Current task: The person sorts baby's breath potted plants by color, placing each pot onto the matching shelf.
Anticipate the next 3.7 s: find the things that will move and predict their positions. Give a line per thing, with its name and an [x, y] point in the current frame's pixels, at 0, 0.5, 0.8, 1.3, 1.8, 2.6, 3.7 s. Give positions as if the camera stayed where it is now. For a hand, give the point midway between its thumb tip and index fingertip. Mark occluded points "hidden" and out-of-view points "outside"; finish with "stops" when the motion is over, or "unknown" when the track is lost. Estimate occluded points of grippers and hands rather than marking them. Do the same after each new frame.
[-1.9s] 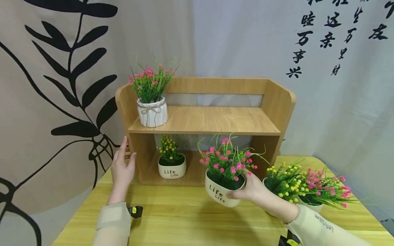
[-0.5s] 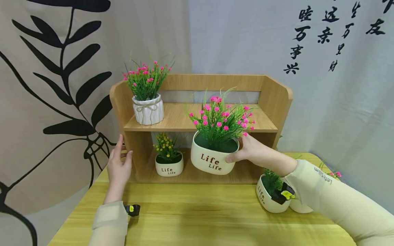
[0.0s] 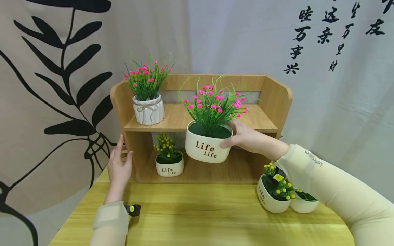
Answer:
pink baby's breath in cream oval pot: [209, 131] [204, 120] [202, 115] [199, 110] [198, 105] [198, 101] [198, 100]
right hand: [215, 137] [207, 123] [204, 118] [205, 111] [203, 105] [205, 98] [240, 174]

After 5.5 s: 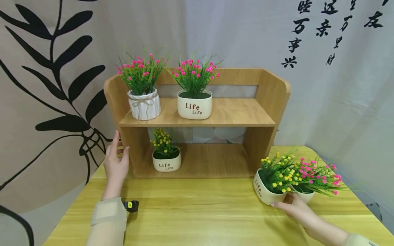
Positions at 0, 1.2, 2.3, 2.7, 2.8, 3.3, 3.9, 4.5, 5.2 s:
yellow baby's breath in cream oval pot: [273, 182] [266, 184] [248, 182] [240, 181] [237, 182] [224, 181] [213, 174] [210, 169] [208, 163]
right hand: [273, 194] [262, 189] unknown

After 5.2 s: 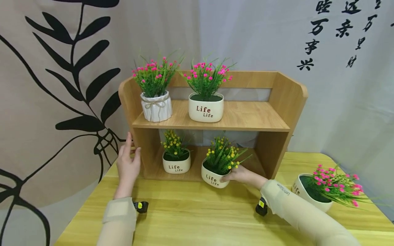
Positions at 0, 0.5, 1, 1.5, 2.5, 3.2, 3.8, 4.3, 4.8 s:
yellow baby's breath in cream oval pot: [218, 167] [218, 161] [215, 157] stops
right hand: [216, 170] [219, 168] [220, 159] [220, 159] [282, 141] [369, 132] [368, 173] unknown

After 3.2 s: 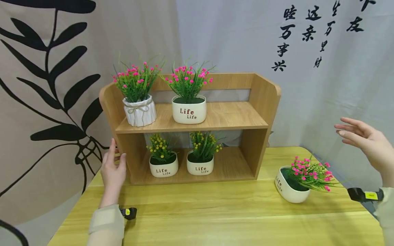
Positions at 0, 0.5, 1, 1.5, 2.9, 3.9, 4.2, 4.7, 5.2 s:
leaning pink baby's breath in cream oval pot: [297, 181] [297, 181] [297, 181] hidden [283, 178] [278, 178] [279, 175] [280, 171] [277, 172]
right hand: [335, 125] [338, 161] unknown

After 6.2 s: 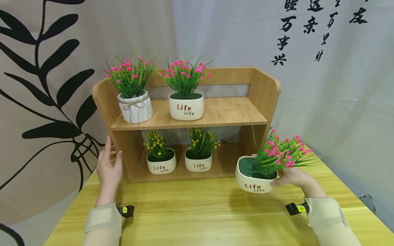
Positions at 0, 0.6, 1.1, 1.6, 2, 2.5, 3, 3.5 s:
leaning pink baby's breath in cream oval pot: [262, 168] hidden hidden [249, 103] [242, 103] [240, 100] [238, 98] hidden

